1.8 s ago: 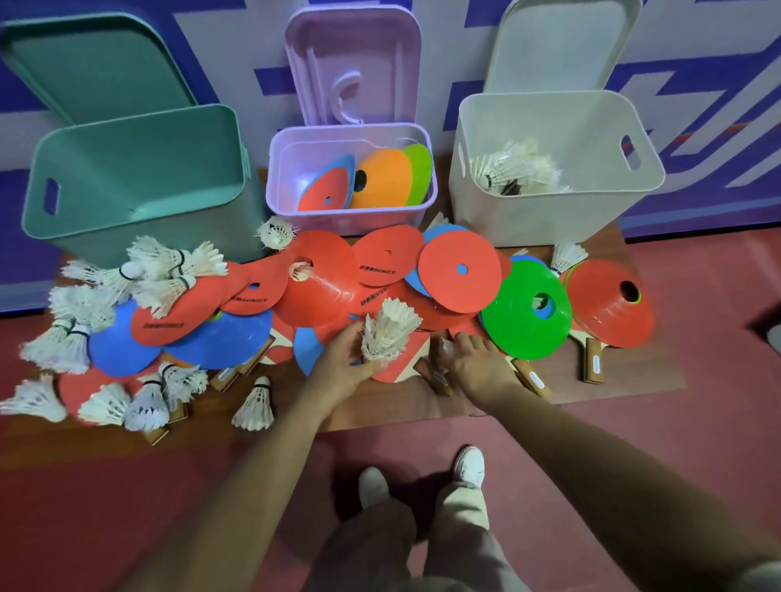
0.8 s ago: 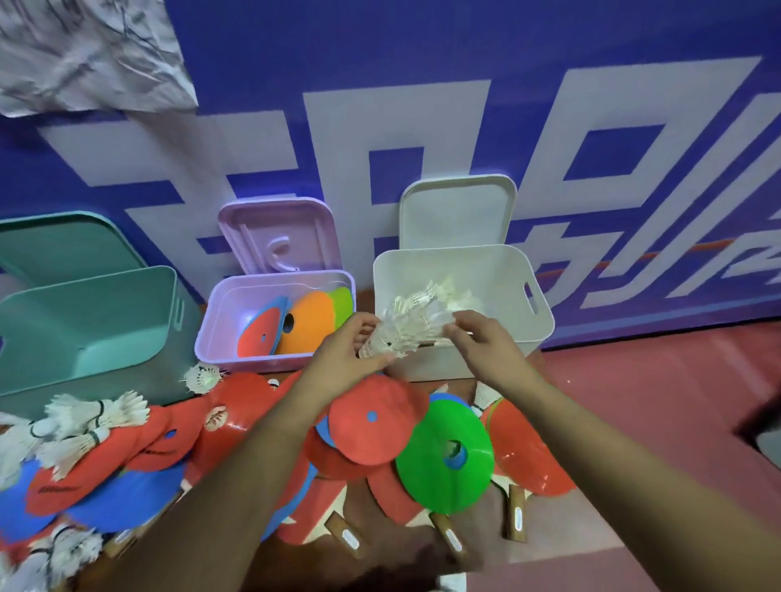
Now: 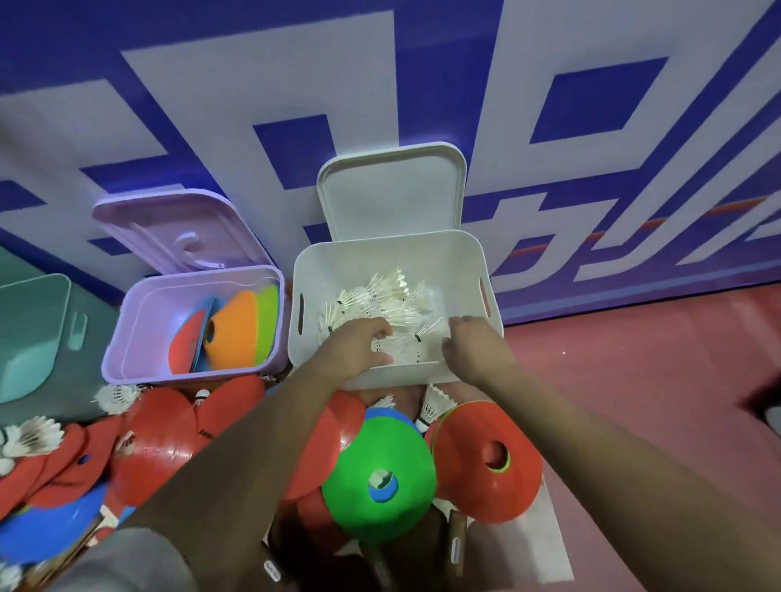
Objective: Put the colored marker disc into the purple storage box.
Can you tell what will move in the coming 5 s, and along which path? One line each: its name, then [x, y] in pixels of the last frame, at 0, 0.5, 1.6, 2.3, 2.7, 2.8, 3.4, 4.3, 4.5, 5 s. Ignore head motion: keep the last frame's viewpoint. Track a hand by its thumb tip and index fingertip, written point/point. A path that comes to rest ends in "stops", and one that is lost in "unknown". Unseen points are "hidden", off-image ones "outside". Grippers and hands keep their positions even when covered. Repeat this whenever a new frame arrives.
red and blue flat marker discs: [310, 449] [310, 449] [267, 433] [243, 432] [189, 458] [193, 462] [158, 463] [191, 329] [180, 330] [180, 327]
red marker cone: hidden hidden hidden [300, 430] [301, 428] [297, 426] [266, 443] [225, 330] [217, 326] [214, 322]
left hand: [388, 359]/[387, 336] [273, 427]/[275, 416] [229, 437]/[230, 425] [219, 422]/[216, 394] [162, 452]/[159, 432] [164, 459]/[160, 438] [119, 468]/[112, 452] [153, 344]/[148, 339] [188, 359]/[182, 319] [192, 345]/[194, 301]
right hand: [452, 338]/[456, 335] [367, 413]/[372, 404] [278, 427]/[280, 413] [290, 442]/[300, 441] [317, 430]/[356, 415] [315, 419]/[351, 412] [263, 448]/[275, 424] [219, 349]/[225, 325] [209, 344]/[224, 329] [217, 343]/[223, 331]

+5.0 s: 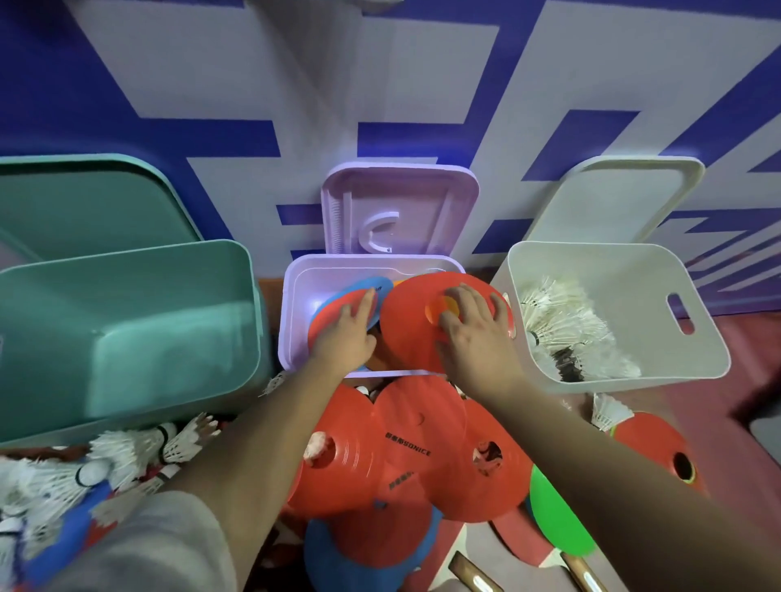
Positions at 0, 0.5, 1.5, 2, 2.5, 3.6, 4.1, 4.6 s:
red marker cone: [439, 317] [406, 319] [415, 326] stops
red marker cone: [336, 449] [336, 449] [371, 447] [445, 479] [586, 490] [567, 474] [606, 512] [660, 497]
red marker cone: [482, 461] [482, 461] [482, 461] [514, 461] hidden hidden hidden [469, 460]
green and blue nested marker cones: [560, 513] [560, 513] [560, 513] [560, 513] [580, 489] [534, 447] [557, 431] [610, 430]
left hand: [367, 337]/[368, 287] [365, 345]/[361, 297] [371, 478]/[374, 448] [459, 483]/[421, 451] [652, 544]/[574, 460] [607, 529]/[563, 466] [654, 548]/[608, 498] [748, 549]/[716, 503]
right hand: [450, 341]/[450, 328] [411, 348]/[410, 304] [413, 444]/[418, 455] [480, 531]/[472, 522] [632, 548]/[617, 533] [630, 514]/[626, 519] outside outside

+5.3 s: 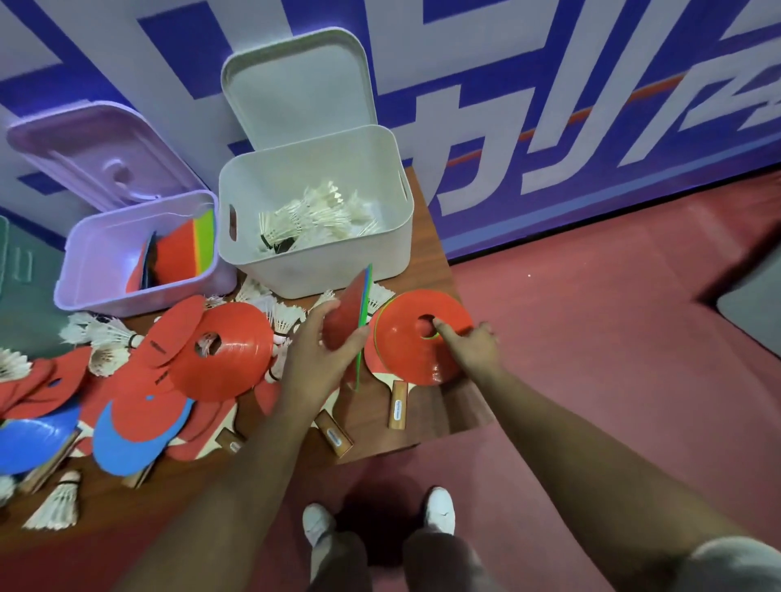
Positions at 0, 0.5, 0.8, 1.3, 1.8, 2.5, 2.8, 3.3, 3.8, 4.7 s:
red and blue flat marker discs: [140, 269] [140, 269] [140, 269] [140, 269] [140, 269] [145, 262] [135, 252] [132, 262] [133, 269] [133, 269]
red marker cone: [347, 312] [343, 319] [340, 322] [230, 330] [118, 285] [156, 238] [138, 245] [173, 248] stops
green and blue nested marker cones: [364, 320] [361, 327] [365, 330] [295, 321] [252, 283] [211, 247] [190, 250] [207, 251] hidden hidden
red and yellow nested marker cones: [423, 336] [435, 336] [387, 327] [272, 307] hidden hidden hidden hidden hidden hidden
stack of red flat marker discs: [168, 334] [168, 334] [168, 334] [168, 334] [168, 334] [168, 334] [168, 334] [168, 334] [159, 331] [187, 352]
left hand: [368, 330]/[348, 304] [363, 336]/[344, 314] [364, 339]/[343, 317] [236, 370]/[205, 320] [42, 259]/[86, 271] [157, 286]/[140, 251] [111, 269]/[113, 252] [144, 277]/[136, 241] [141, 341]/[135, 338] [156, 368]/[141, 366]
right hand: [437, 321]/[478, 332] [438, 325]/[467, 316] [393, 339]/[385, 334] [245, 328]/[233, 322] [113, 255]/[111, 241] [159, 227]/[170, 209] [145, 228]/[151, 215] [178, 244]/[191, 231] [178, 320]/[203, 315] [217, 341]/[220, 338]

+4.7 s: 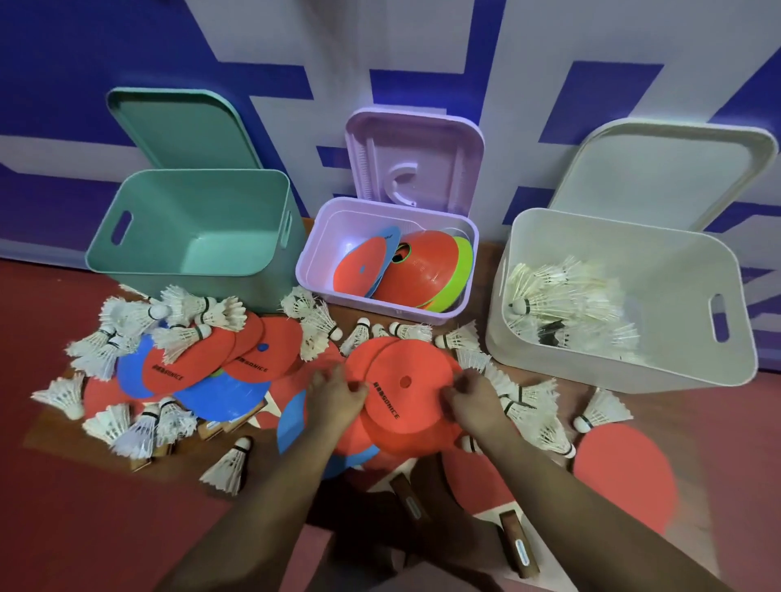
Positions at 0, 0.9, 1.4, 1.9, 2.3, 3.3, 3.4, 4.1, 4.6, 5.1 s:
stack of red flat marker discs: [406, 386] [393, 376] [367, 352] [329, 351] [328, 375] [403, 451] [404, 449] [358, 403] [321, 416] [316, 392]
stack of blue flat marker discs: [315, 439] [315, 439] [315, 439] [315, 439] [315, 439] [334, 413] [334, 412] [273, 401] [249, 416] [297, 360]
left hand: [365, 384]/[344, 368] [310, 374]/[308, 354] [320, 350]/[330, 313] [290, 304]/[310, 291] [296, 323]/[318, 320] [318, 414]/[287, 400] [319, 418]/[285, 401] [263, 404]/[268, 370] [240, 421]/[255, 385] [263, 393]/[273, 357]
right hand: [445, 393]/[449, 391] [451, 361]/[442, 355] [405, 340]/[411, 335] [356, 355]/[361, 339] [355, 379]/[364, 383] [422, 464]/[425, 446] [421, 461]/[423, 444] [371, 424]/[375, 399] [333, 423]/[340, 415] [313, 402]/[359, 350]

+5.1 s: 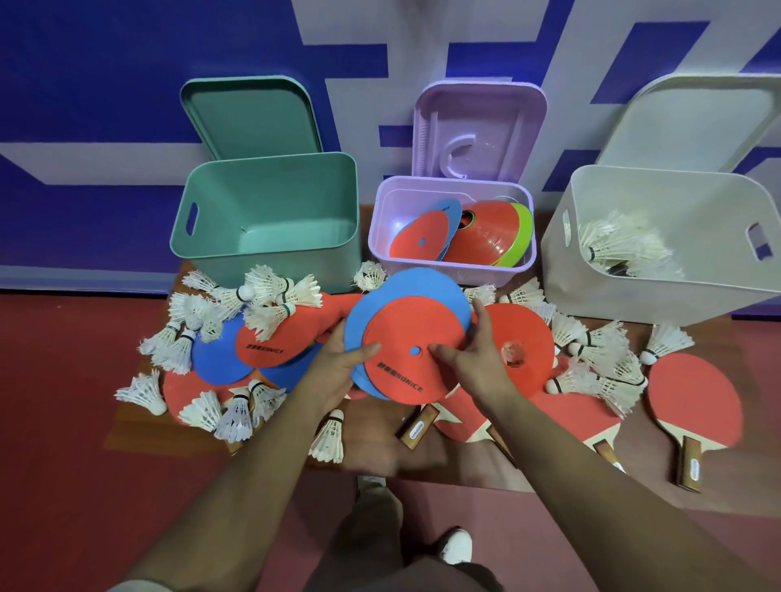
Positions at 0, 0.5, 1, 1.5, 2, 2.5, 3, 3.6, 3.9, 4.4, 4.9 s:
red marker cone: [515, 350] [515, 350] [515, 350] [515, 350] [515, 350] [505, 350] [503, 341] [405, 340] [388, 344] [394, 348] [445, 344]
stack of red flat marker discs: [414, 350] [408, 363] [408, 300] [431, 241] [417, 237] stops
stack of blue flat marker discs: [397, 320] [403, 331] [402, 264] [427, 209] [442, 223] stops
small stack of red flat marker discs: [284, 334] [284, 334] [284, 334] [284, 334] [284, 334] [284, 334] [284, 334] [284, 334] [281, 332] [291, 325] [316, 332]
left hand: [382, 346]/[376, 318] [387, 356]/[390, 332] [377, 297]/[373, 273] [405, 240]/[391, 219] [397, 256]/[400, 243] [469, 352]/[457, 343] [462, 335]/[462, 320] [303, 357]/[304, 370] [266, 344]/[269, 341] [291, 335]/[291, 323] [303, 342]/[306, 325]
right hand: [432, 348]/[465, 298] [422, 364]/[433, 314] [441, 300]/[442, 275] [453, 234]/[462, 224] [459, 252]/[457, 241] [520, 351]/[540, 347] [542, 325]/[538, 328] [438, 320]/[428, 315] [421, 325]/[417, 322] [429, 334]/[426, 332] [482, 325]/[475, 319]

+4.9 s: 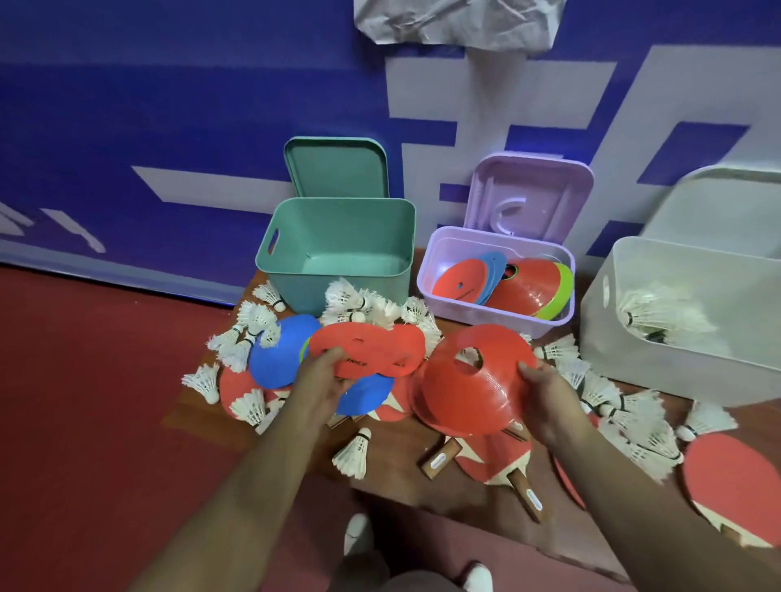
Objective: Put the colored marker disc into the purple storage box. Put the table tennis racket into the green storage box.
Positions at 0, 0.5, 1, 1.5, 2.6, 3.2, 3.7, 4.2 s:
red marker cone: [477, 378] [529, 381] [519, 386] [532, 284] [560, 277] [519, 279] [521, 279] [524, 285]
stack of blue flat marker discs: [491, 276] [491, 276] [491, 276] [491, 276] [495, 272] [467, 257] [493, 269] [492, 276]
small stack of red flat marker discs: [364, 349] [415, 348] [473, 333] [447, 241] [464, 276] [456, 259] [468, 272] [464, 279]
left hand: [352, 355]/[357, 342] [400, 370]/[407, 350] [449, 332]/[462, 323] [433, 238]/[431, 221] [491, 303]/[494, 258] [463, 275]/[463, 242] [492, 289]/[479, 261] [446, 382]/[451, 380]
right hand: [514, 367]/[508, 362] [561, 358]/[555, 334] [530, 305]/[536, 342] [550, 278]/[541, 263] [587, 272]/[595, 256] [547, 272]/[561, 256] [542, 284]/[546, 276] [519, 394]/[522, 384]

